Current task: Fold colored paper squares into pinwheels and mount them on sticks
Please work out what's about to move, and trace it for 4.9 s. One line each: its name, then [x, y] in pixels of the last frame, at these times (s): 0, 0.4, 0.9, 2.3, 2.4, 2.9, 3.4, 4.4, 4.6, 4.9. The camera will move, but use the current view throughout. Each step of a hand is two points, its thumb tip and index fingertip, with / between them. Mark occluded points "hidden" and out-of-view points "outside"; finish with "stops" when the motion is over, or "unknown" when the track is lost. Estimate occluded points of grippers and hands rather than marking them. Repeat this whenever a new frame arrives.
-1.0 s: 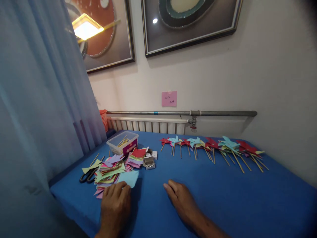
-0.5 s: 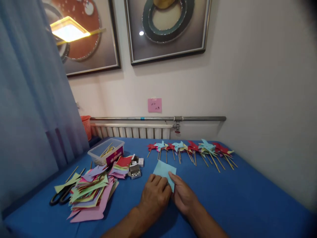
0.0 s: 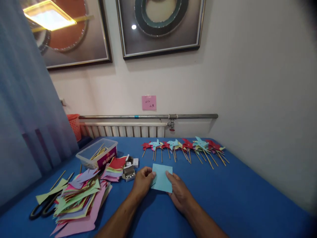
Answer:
left hand: [155, 170]/[154, 174] [156, 170]/[152, 172] [156, 171]/[153, 173] [154, 176]/[160, 178] [154, 176]/[160, 179] [155, 176]/[159, 178] [151, 169]/[153, 174] [159, 176]/[154, 179] [160, 178]/[154, 179] [159, 178]/[157, 179]
right hand: [163, 169]/[160, 171] [160, 173]/[159, 174] [160, 176]/[158, 174] [161, 172]/[162, 180] [161, 172]/[161, 180] [161, 174]/[159, 176] [163, 173]/[161, 176] [158, 177]/[156, 179] stops

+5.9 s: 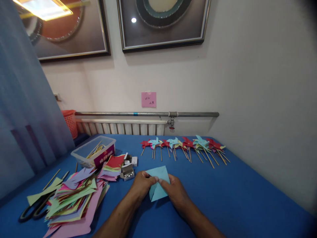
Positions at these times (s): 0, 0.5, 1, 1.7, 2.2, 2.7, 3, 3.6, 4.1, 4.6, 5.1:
light blue pinwheel paper: [158, 182] [158, 182] [156, 179] [154, 176] [156, 176] [157, 176] [157, 177] [157, 178] [161, 183] [157, 180] [156, 181]
left hand: [161, 178]/[157, 181] [161, 178]/[158, 179] [158, 176]/[157, 175] [154, 172]/[153, 173] [159, 175]/[156, 174] [160, 175]/[158, 174] [161, 176]/[159, 174] [161, 177]/[159, 176] [163, 182]/[160, 182] [161, 179]/[158, 179] [159, 179]/[155, 178]
right hand: [157, 177]/[155, 179] [158, 176]/[156, 179] [160, 178]/[160, 163] [157, 188]/[153, 184] [159, 178]/[161, 184] [160, 179]/[164, 186] [161, 179]/[164, 186] [163, 173]/[162, 171] [167, 168]/[165, 165] [161, 176]/[160, 180] [160, 177]/[158, 182]

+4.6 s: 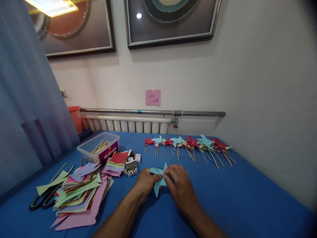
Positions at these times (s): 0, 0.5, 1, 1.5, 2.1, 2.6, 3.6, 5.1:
right hand: [165, 174]/[164, 178] [164, 175]/[162, 180] [163, 177]/[166, 163] [164, 179]/[163, 172] [164, 178]/[164, 173] [167, 172]/[165, 164] [166, 174]/[167, 179] [163, 176]/[164, 163]

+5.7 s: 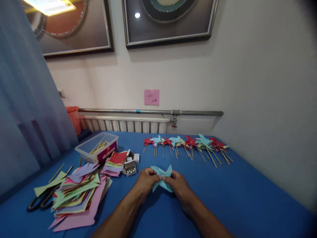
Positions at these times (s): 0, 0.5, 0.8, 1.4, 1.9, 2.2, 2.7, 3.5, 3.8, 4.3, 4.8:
light blue pinwheel paper: [162, 178] [163, 177] [165, 175] [164, 176] [164, 176] [165, 176] [164, 176] [165, 176] stops
small metal thumbtack: hidden hidden hidden hidden hidden hidden [152, 180] hidden hidden [150, 171] [163, 175]
left hand: [163, 176]/[160, 177] [154, 169]/[152, 174] [129, 168]/[129, 170] [129, 169]/[130, 170] [137, 171]/[138, 169] [148, 177]/[151, 179] [147, 182]/[153, 185] [149, 176]/[149, 178] [149, 175]/[148, 179] [149, 170]/[150, 173] [161, 173]/[162, 176]

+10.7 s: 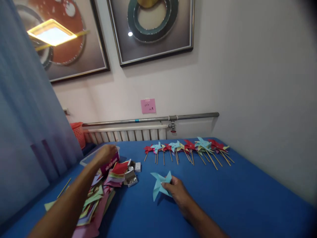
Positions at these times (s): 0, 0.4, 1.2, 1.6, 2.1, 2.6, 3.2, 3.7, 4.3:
light blue pinwheel paper: [161, 184] [164, 182] [163, 182] [164, 180] stops
small metal thumbtack: [162, 184] [164, 182] [164, 181] [164, 180] stops
wooden stick: hidden [145, 166] [154, 186] [148, 180] [148, 172] [155, 184] stops
left hand: [116, 150]/[116, 153] [147, 168]/[148, 168] [156, 186]/[157, 186] [150, 175]/[151, 172] [147, 175]/[152, 173] [157, 185]/[161, 190] stops
right hand: [161, 183]/[160, 181] [163, 180]/[165, 178] [162, 180]/[165, 178] [162, 178]/[166, 176] stops

